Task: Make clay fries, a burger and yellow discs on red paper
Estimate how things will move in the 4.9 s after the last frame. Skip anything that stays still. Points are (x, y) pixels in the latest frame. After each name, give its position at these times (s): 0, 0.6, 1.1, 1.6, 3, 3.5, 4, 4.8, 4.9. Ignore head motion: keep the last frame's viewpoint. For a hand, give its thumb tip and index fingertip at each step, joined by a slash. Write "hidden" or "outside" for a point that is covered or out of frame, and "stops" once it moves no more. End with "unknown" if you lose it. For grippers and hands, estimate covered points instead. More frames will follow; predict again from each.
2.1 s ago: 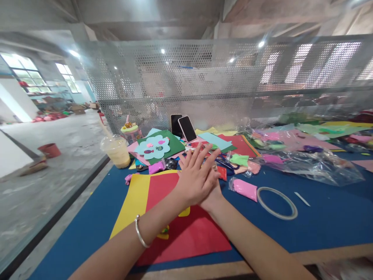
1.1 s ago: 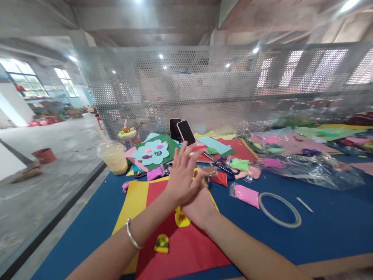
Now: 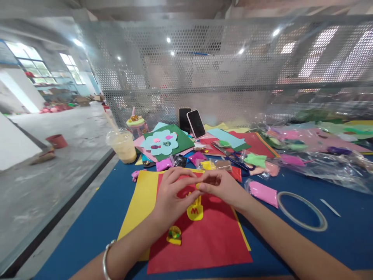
yellow clay disc: (198, 187) (202, 192) (194, 181) (182, 172) hidden hidden (227, 205) (220, 177) (216, 178)
left hand: (202, 188)/(202, 181) (205, 194)/(206, 191) (195, 184)/(195, 174) (189, 174)/(186, 173) (228, 251)/(244, 208) (230, 248)/(253, 219) (229, 211)/(231, 203) (219, 190)/(221, 180) (216, 188)/(216, 180)
right hand: (196, 187)/(196, 187) (202, 198)/(200, 194) (209, 182)/(209, 180) (210, 179)/(210, 179) (245, 170)/(219, 159) (247, 169)/(220, 156) (236, 171)/(203, 175) (216, 185)/(209, 186) (213, 182)/(207, 186)

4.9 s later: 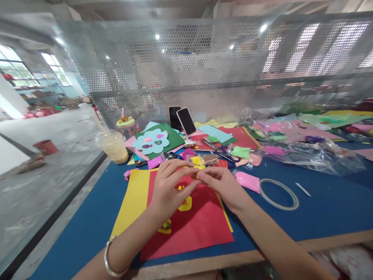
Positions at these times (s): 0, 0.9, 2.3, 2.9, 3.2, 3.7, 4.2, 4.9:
yellow clay disc: (199, 170) (197, 176) (198, 177) (198, 178) (198, 177) (196, 176) stops
left hand: (200, 180)/(199, 172) (195, 181)/(195, 173) (199, 181)/(195, 176) (198, 183)/(197, 176) (196, 182)/(196, 179) (195, 181)/(195, 175) (196, 181)/(195, 175) (194, 177)/(193, 178)
right hand: (197, 175)/(193, 179) (197, 176)/(193, 176) (199, 175)/(198, 175) (198, 177)/(199, 176) (199, 177)/(201, 175) (199, 177)/(196, 171) (198, 182)/(198, 177) (199, 180)/(197, 178)

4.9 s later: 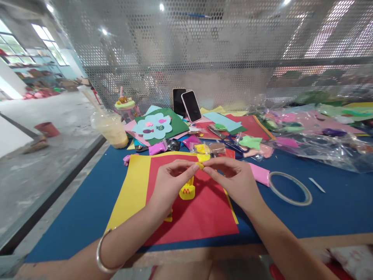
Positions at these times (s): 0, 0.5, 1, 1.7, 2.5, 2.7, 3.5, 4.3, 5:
left hand: (199, 166)/(198, 167) (201, 167)/(200, 169) (204, 172)/(200, 165) (204, 176)/(205, 165) (203, 175)/(204, 171) (204, 174)/(201, 166) (201, 170)/(200, 168) stops
right hand: (204, 169)/(203, 167) (205, 169)/(204, 166) (205, 169)/(205, 167) (204, 170)/(204, 171) (202, 173)/(200, 174) (204, 170)/(202, 171) (201, 173)/(200, 166) stops

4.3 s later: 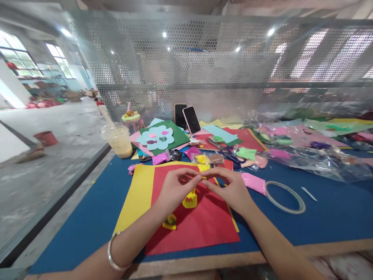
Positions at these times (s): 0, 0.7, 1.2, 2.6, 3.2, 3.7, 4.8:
yellow clay disc: (203, 177) (202, 176) (202, 176) (202, 184) (202, 185) (211, 187) (237, 169)
left hand: (205, 177)/(203, 180) (205, 177)/(201, 178) (206, 177)/(202, 180) (202, 189)/(203, 184) (202, 190)/(201, 187) (193, 179)/(197, 175) (229, 257)/(229, 232)
right hand: (203, 182)/(201, 177) (204, 179)/(203, 177) (204, 178)/(202, 175) (203, 185)/(203, 186) (204, 186)/(203, 186) (211, 188)/(211, 190) (237, 168)/(235, 173)

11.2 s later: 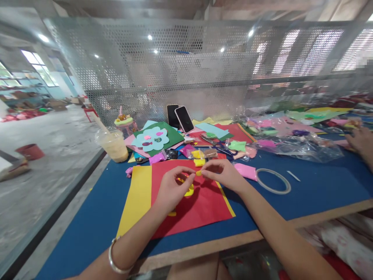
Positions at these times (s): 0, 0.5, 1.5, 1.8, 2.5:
left hand: (197, 175)/(195, 176) (199, 176)/(195, 179) (189, 168)/(188, 171) (200, 175)/(197, 176) (207, 177)/(203, 179)
right hand: (200, 175)/(200, 175) (198, 177)/(199, 177) (200, 176)/(200, 177) (200, 176)/(200, 176) (225, 180)/(222, 175)

